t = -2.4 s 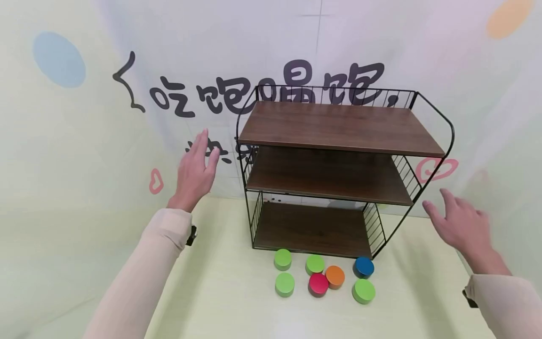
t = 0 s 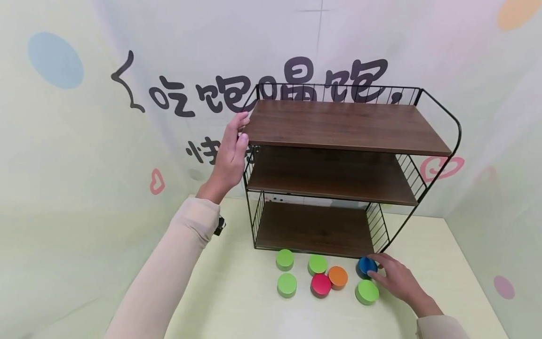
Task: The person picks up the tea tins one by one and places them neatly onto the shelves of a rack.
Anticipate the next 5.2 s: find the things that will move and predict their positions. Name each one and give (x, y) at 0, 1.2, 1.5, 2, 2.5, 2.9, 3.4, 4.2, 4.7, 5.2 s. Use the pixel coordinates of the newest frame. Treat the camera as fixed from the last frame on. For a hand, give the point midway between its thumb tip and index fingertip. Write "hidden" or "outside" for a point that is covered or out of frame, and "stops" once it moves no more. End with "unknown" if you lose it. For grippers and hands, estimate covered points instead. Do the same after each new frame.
blue round tea tin: (367, 267) (368, 267) (368, 267) (370, 265) (364, 262) (364, 259) (364, 252) (369, 234) (375, 219) (382, 208)
right hand: (360, 264) (358, 266) (359, 265) (359, 264) (354, 262) (354, 259) (353, 252) (359, 234) (365, 221) (372, 209)

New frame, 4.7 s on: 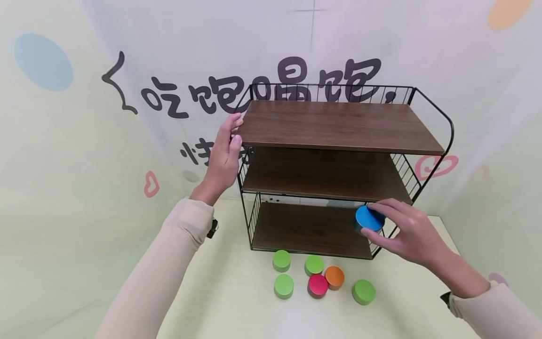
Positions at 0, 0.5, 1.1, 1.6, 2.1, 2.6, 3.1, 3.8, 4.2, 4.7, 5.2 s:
blue round tea tin: (369, 219) (376, 208) (390, 188) (401, 166) (421, 144) (427, 136) stops
right hand: (359, 221) (366, 209) (381, 190) (394, 168) (413, 143) (419, 132) (421, 132) (422, 131) (435, 130) (448, 148) (427, 188)

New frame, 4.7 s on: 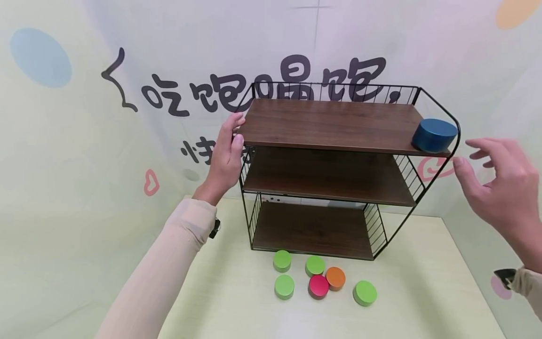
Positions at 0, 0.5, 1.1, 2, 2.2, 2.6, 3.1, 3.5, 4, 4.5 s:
right hand: (455, 149) (432, 190) (395, 227) (363, 265) (359, 270) (353, 281) (348, 291) stops

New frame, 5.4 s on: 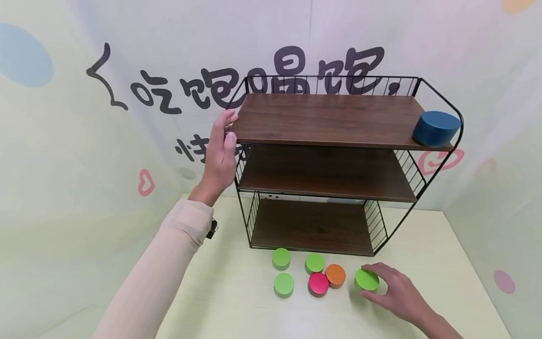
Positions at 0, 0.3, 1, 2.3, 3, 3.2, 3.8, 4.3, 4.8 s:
green round tea tin: (367, 282) (367, 272) (369, 251) (391, 195) (403, 158) (403, 147) (409, 123) (407, 124) (403, 125)
right hand: (354, 281) (355, 271) (355, 251) (375, 195) (386, 156) (388, 144) (394, 120) (391, 122) (387, 122)

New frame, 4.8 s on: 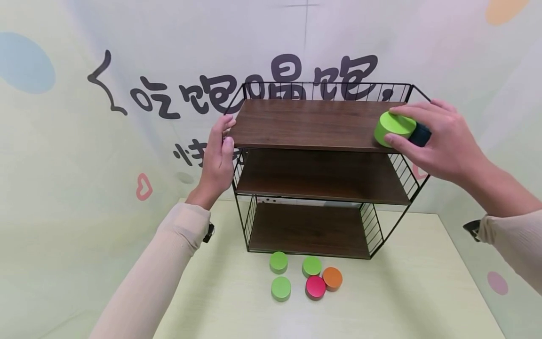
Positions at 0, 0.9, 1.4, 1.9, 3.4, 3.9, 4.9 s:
right hand: (380, 126) (380, 128) (397, 116) (400, 147) (340, 248) (331, 263) (324, 281)

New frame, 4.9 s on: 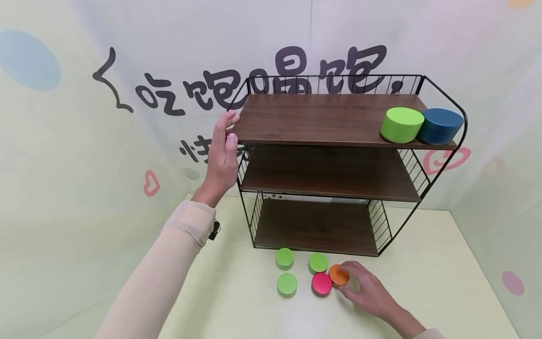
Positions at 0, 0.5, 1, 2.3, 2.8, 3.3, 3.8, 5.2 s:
orange round tea tin: (339, 276) (339, 275) (339, 275) (337, 275) (338, 268) (339, 262) (335, 259) (337, 226)
right hand: (331, 279) (328, 278) (328, 277) (327, 275) (328, 266) (329, 260) (325, 256) (330, 225)

